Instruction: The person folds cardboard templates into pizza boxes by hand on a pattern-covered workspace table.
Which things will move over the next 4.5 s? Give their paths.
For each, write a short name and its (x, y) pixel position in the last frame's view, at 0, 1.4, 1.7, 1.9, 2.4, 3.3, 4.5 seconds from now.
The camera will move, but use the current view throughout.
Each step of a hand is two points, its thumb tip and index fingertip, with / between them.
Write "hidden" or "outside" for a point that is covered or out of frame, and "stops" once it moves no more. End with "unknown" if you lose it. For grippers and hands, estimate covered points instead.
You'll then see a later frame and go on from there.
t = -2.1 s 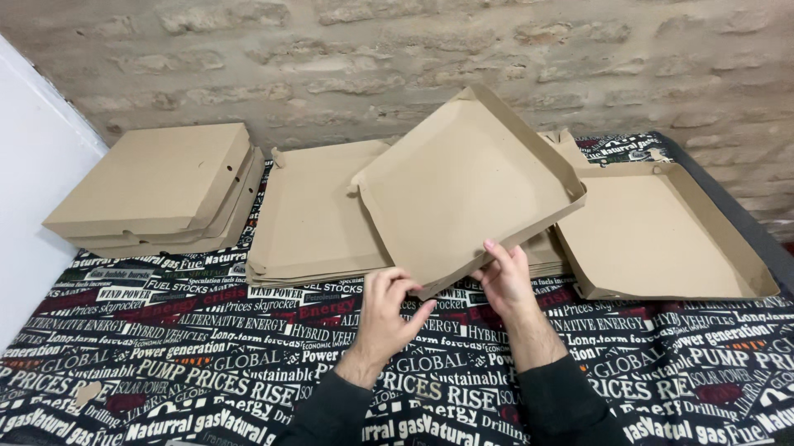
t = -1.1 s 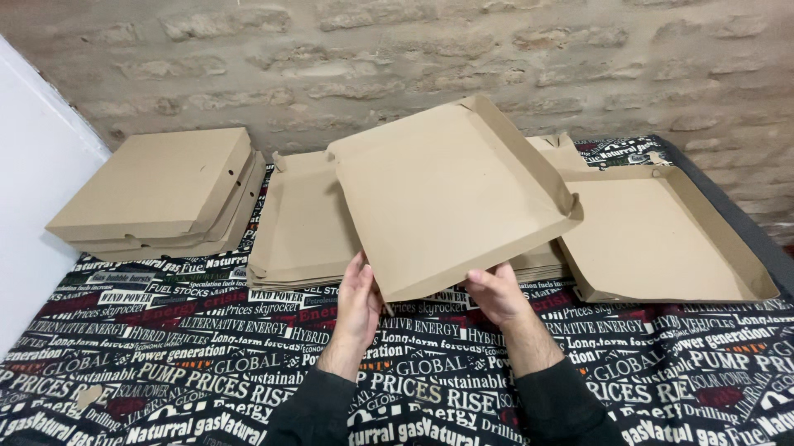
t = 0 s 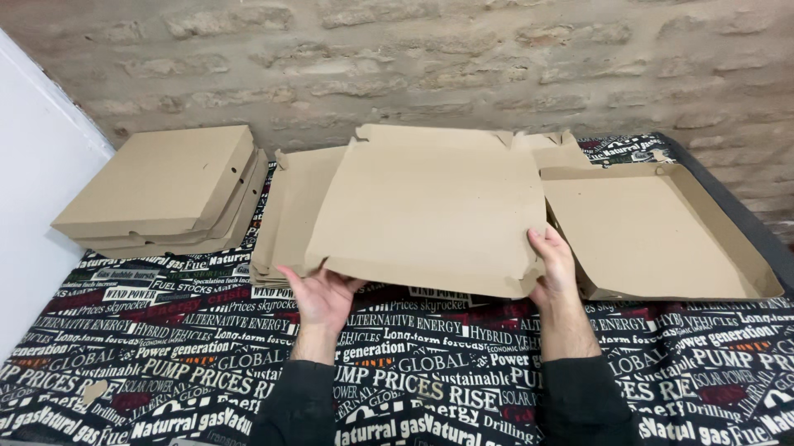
brown cardboard pizza box base: (432, 211) (338, 208) stops
brown cardboard pizza box lid: (645, 233) (645, 233) (645, 233) (645, 233) (645, 233) (463, 223) (482, 196)
left hand: (281, 267)/(327, 245) (308, 251)/(345, 272) (366, 265)/(366, 266) (373, 269)/(373, 269) (380, 282)/(377, 271) (405, 251)/(407, 242) (437, 288)/(432, 286)
right hand: (527, 226)/(525, 216) (483, 241)/(473, 237) (480, 243)/(472, 238) (480, 244)/(472, 240) (544, 246)/(552, 234) (436, 309)/(437, 308) (509, 237)/(510, 232)

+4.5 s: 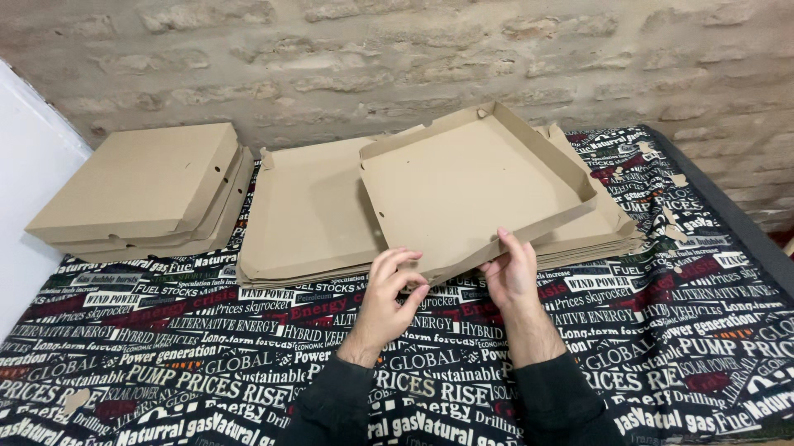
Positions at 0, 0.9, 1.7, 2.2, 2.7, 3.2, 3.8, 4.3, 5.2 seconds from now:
brown cardboard pizza box lid: (471, 192) (447, 232) (463, 195) (471, 196) (433, 199) (459, 207) (466, 192) (451, 194) (442, 246)
left hand: (428, 286)/(424, 284) (333, 254)/(330, 240) (434, 294)/(422, 290) (389, 269)/(381, 256) (336, 255)/(334, 243) (327, 249)/(319, 246) (438, 301)/(433, 297) (378, 261)/(380, 249) (302, 244)/(344, 246)
right hand: (500, 233)/(501, 228) (552, 216)/(530, 233) (507, 235)/(506, 229) (522, 234)/(513, 227) (590, 231)/(536, 221) (536, 221)/(518, 221) (496, 230)/(499, 223) (487, 237)/(493, 224) (540, 228)/(535, 229)

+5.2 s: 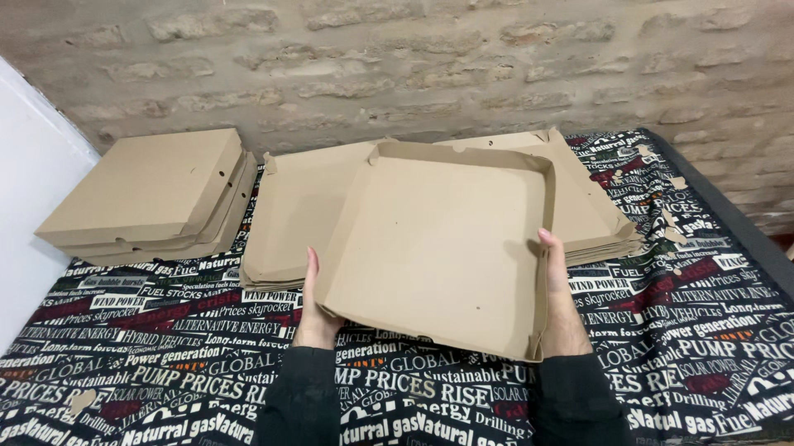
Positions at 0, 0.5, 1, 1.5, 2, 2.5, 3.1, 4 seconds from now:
brown cardboard pizza box lid: (442, 248) (462, 205) (458, 202) (474, 196) (421, 218) (417, 246) (395, 204) (428, 250)
left hand: (303, 246)/(345, 248) (450, 312)/(435, 305) (442, 305)/(437, 302) (401, 276)/(381, 253) (345, 261)/(336, 246) (287, 249)/(321, 238) (351, 262)/(338, 248) (329, 271)/(327, 249)
right hand: (539, 230)/(534, 231) (520, 228)/(522, 222) (506, 232)/(510, 225) (533, 235)/(529, 225) (593, 239)/(546, 210) (523, 245)/(514, 244) (466, 250)/(475, 241) (539, 222)/(517, 230)

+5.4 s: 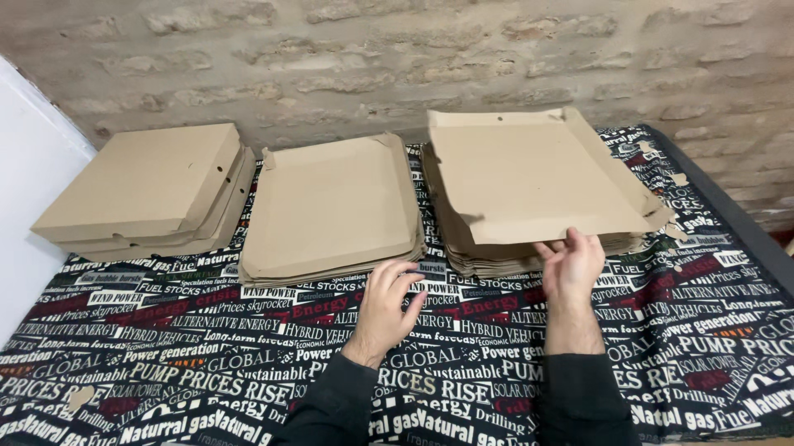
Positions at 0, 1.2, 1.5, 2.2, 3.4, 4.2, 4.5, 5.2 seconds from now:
brown cardboard pizza box lid: (531, 176) (541, 164) stops
brown cardboard pizza box lid: (140, 177) (140, 177) (140, 177) (142, 175) (423, 212) (402, 188) (459, 144) (713, 138)
brown cardboard pizza box base: hidden hidden hidden hidden hidden (404, 284) (431, 260) (489, 207)
left hand: (426, 291)/(423, 279) (419, 289)/(419, 284) (294, 235)/(292, 236) (190, 208)/(186, 225) (321, 262)/(313, 246) (263, 295)/(296, 245) (300, 254)/(314, 249) (448, 271)/(463, 254)
right hand: (576, 234)/(580, 230) (525, 236)/(534, 256) (507, 240)/(515, 250) (507, 244)/(515, 259) (500, 228)/(508, 221) (498, 213)/(514, 196) (555, 205)/(573, 183) outside

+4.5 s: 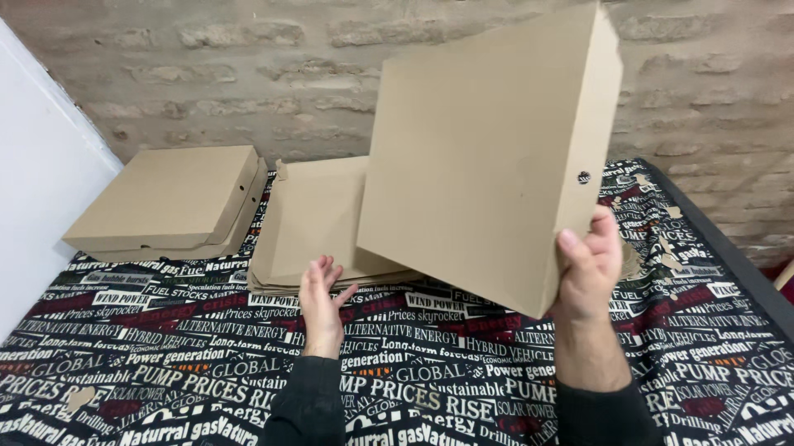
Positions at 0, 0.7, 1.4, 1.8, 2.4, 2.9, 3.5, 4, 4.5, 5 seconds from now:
brown cardboard pizza box lid: (478, 167) (709, 175) (699, 288) (678, 282) stops
brown cardboard pizza box base: (438, 276) (496, 229) (513, 232) (452, 234) (442, 218) (446, 217) (428, 208) (418, 244) (463, 202) (455, 213)
left hand: (310, 264)/(323, 260) (453, 288)/(469, 272) (412, 300)/(411, 308) (334, 280)/(344, 259) (427, 310)/(421, 305) (419, 309)/(414, 304) (357, 278)/(339, 256) (297, 259)/(319, 255) (439, 306)/(432, 294) (397, 289)/(383, 268)
right hand: (563, 229)/(579, 209) (792, 279)/outside (632, 302)/(622, 298) (533, 242)/(529, 245) (486, 254)/(487, 255) (475, 252)/(478, 248) (457, 266)/(469, 243) (509, 250)/(493, 257) (486, 254)/(490, 249) (488, 258)/(488, 252)

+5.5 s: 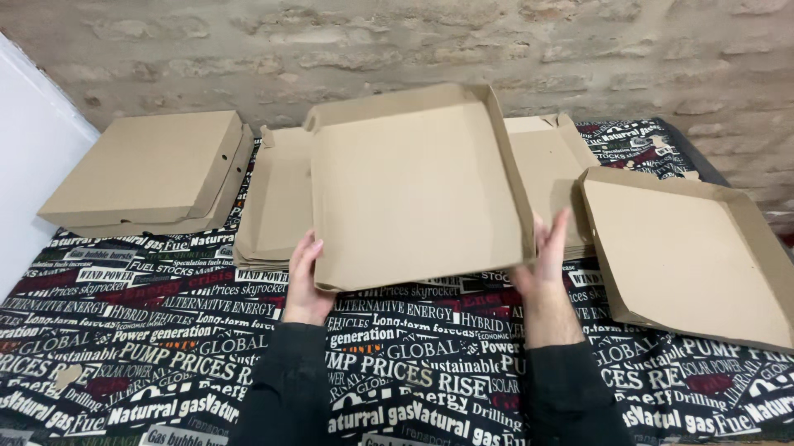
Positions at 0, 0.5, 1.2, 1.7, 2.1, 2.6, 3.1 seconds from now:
brown cardboard pizza box base: (416, 192) (441, 190) (454, 188) (402, 188) (419, 234) (457, 180) (450, 189)
left hand: (318, 247)/(317, 232) (388, 278)/(360, 249) (408, 295)/(404, 277) (320, 248)/(320, 241) (290, 242)/(332, 239) (436, 305)/(421, 284) (432, 300)/(424, 296)
right hand: (568, 205)/(522, 204) (504, 221)/(507, 224) (503, 222)/(505, 222) (590, 228)/(509, 191) (522, 215)/(516, 224) (508, 228)/(509, 219) (502, 223)/(503, 217)

